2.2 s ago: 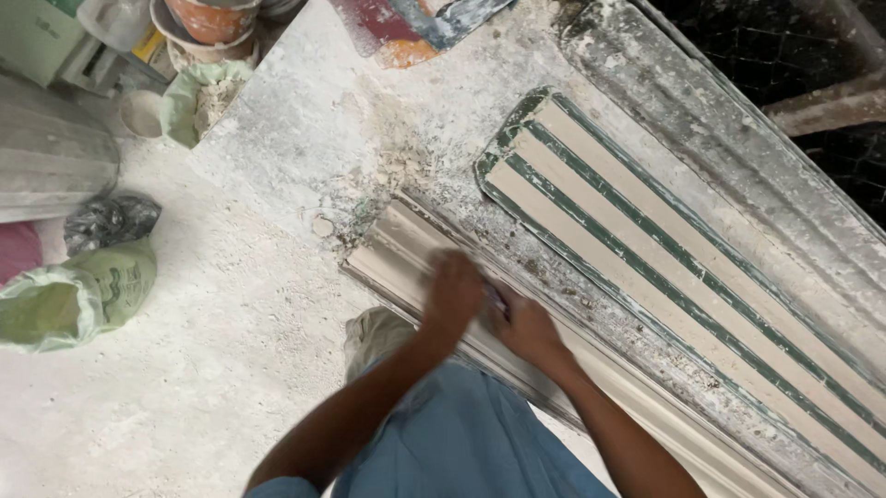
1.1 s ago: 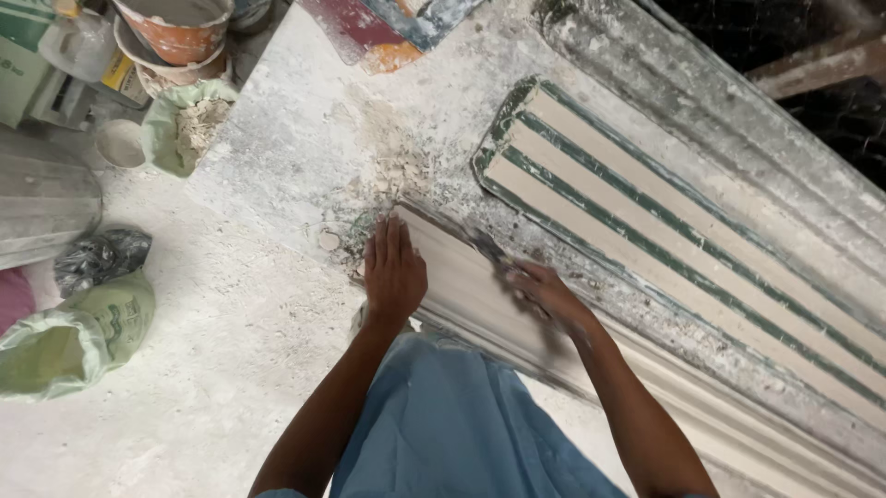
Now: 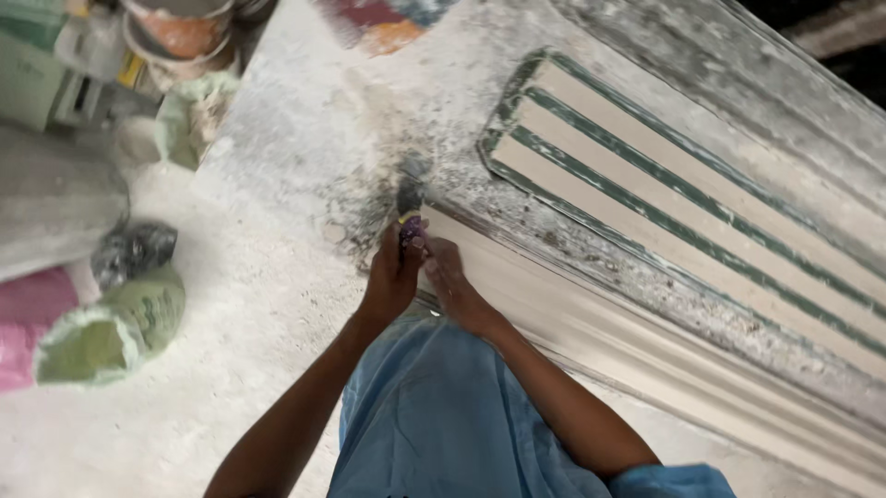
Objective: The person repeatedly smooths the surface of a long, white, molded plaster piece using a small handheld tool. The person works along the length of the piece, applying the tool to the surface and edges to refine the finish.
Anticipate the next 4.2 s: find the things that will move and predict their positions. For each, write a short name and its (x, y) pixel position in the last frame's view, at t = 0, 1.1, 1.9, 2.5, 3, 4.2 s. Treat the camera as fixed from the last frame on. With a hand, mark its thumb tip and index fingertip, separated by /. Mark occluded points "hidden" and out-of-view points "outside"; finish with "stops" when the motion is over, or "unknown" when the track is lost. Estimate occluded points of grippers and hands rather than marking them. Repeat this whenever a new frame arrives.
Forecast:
small metal scraper with purple handle: (410, 217) (450, 233) (530, 284) (557, 294) (432, 215) (586, 315)
left hand: (415, 244)/(414, 220) (413, 249)/(441, 239) (504, 281)/(510, 276) (534, 290)/(529, 287) (416, 223)/(417, 205) (557, 312)/(575, 306)
right hand: (432, 268)/(424, 243) (617, 360)/(654, 360) (646, 365)/(687, 372) (646, 368)/(686, 371) (645, 370)/(679, 371) (644, 379)/(678, 374)

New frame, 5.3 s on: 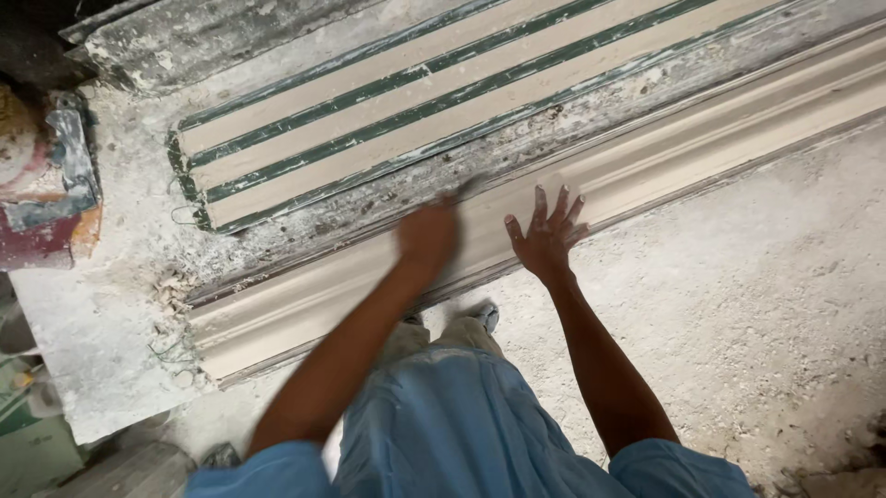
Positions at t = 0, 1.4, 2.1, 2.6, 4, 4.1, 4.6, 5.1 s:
small metal scraper with purple handle: (454, 195) (504, 179) (504, 160) (537, 172) (494, 195) (511, 191) stops
left hand: (443, 215)/(438, 196) (487, 197)/(492, 183) (486, 173)/(494, 149) (510, 181)/(510, 179) (475, 214)/(482, 197) (493, 214)/(500, 196) (488, 205)/(494, 194) (498, 195)/(504, 184)
right hand: (508, 221)/(540, 189) (565, 213)/(619, 176) (561, 217)/(617, 178) (575, 215)/(640, 177) (701, 146)/(746, 139) (709, 144)/(752, 143) (718, 153)/(751, 136) (719, 147)/(753, 134)

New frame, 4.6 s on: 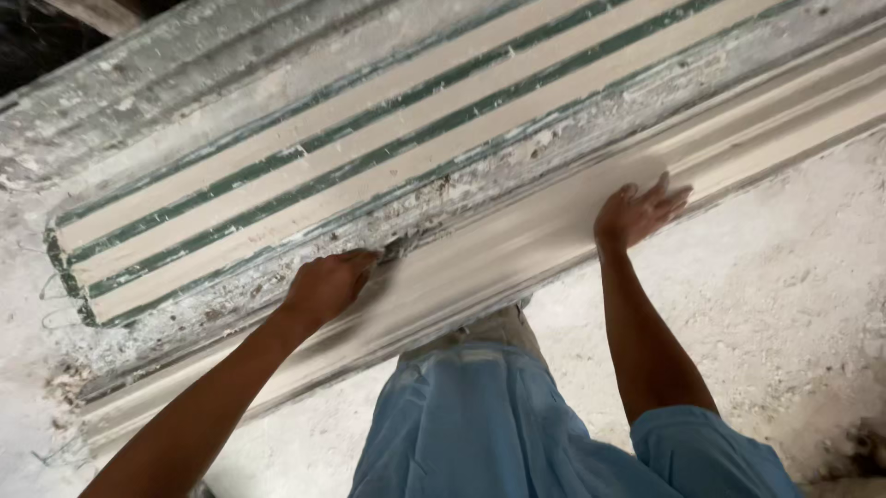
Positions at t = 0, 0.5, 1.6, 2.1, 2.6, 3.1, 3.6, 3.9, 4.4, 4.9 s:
small metal scraper with purple handle: (388, 253) (390, 249) (459, 221) (389, 246) (454, 220) (452, 236) (505, 216) (607, 181) (412, 243) (663, 134)
left hand: (371, 268)/(381, 255) (380, 259)/(390, 243) (448, 248)/(467, 223) (368, 263)/(379, 246) (434, 239)/(447, 214) (409, 263)/(434, 237) (472, 239)/(482, 219) (572, 210)/(576, 191) (402, 257)/(398, 233) (652, 149)/(638, 143)
right hand: (640, 189)/(673, 172) (640, 183)/(676, 169) (639, 187)/(674, 175) (641, 182)/(672, 170) (636, 189)/(671, 174) (633, 191)/(670, 175) (634, 197)/(673, 175) (631, 196)/(679, 180) (639, 192)/(673, 171) (676, 201)/(721, 161)

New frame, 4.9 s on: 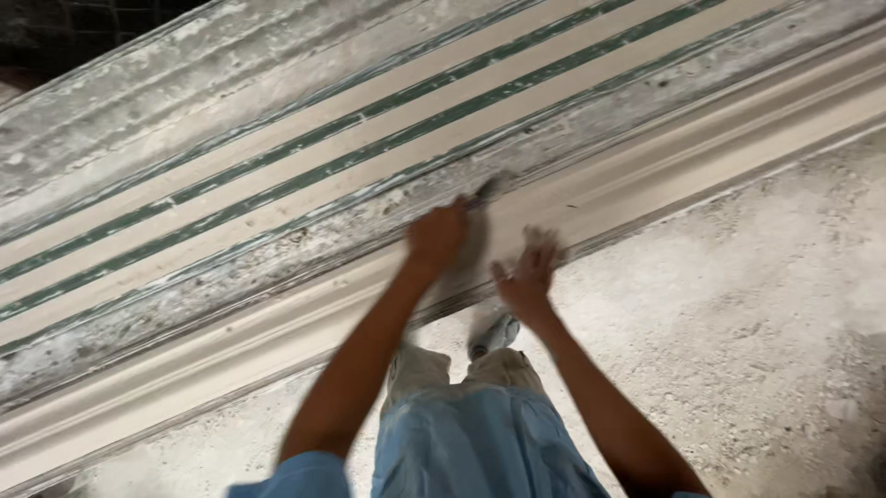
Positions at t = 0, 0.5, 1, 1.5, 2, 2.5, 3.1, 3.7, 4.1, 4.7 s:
small metal scraper with purple handle: (478, 196) (493, 192) (378, 260) (634, 140) (440, 200) (545, 146) (663, 125) (582, 173) (703, 104) (789, 80)
left hand: (464, 212)/(459, 205) (478, 220)/(470, 206) (334, 287)/(360, 262) (600, 162)/(600, 138) (428, 219)/(420, 209) (515, 167)/(513, 150) (648, 146)/(635, 139) (564, 196)/(571, 175) (690, 115)/(685, 111) (771, 100)/(762, 93)
right hand: (497, 259)/(536, 221) (599, 190)/(632, 178) (613, 188)/(636, 178) (568, 195)/(614, 176) (559, 204)/(606, 168) (565, 201)/(598, 171) (631, 219)/(621, 215) (760, 154)/(813, 123) (814, 116)/(814, 109) (801, 130)/(827, 84)

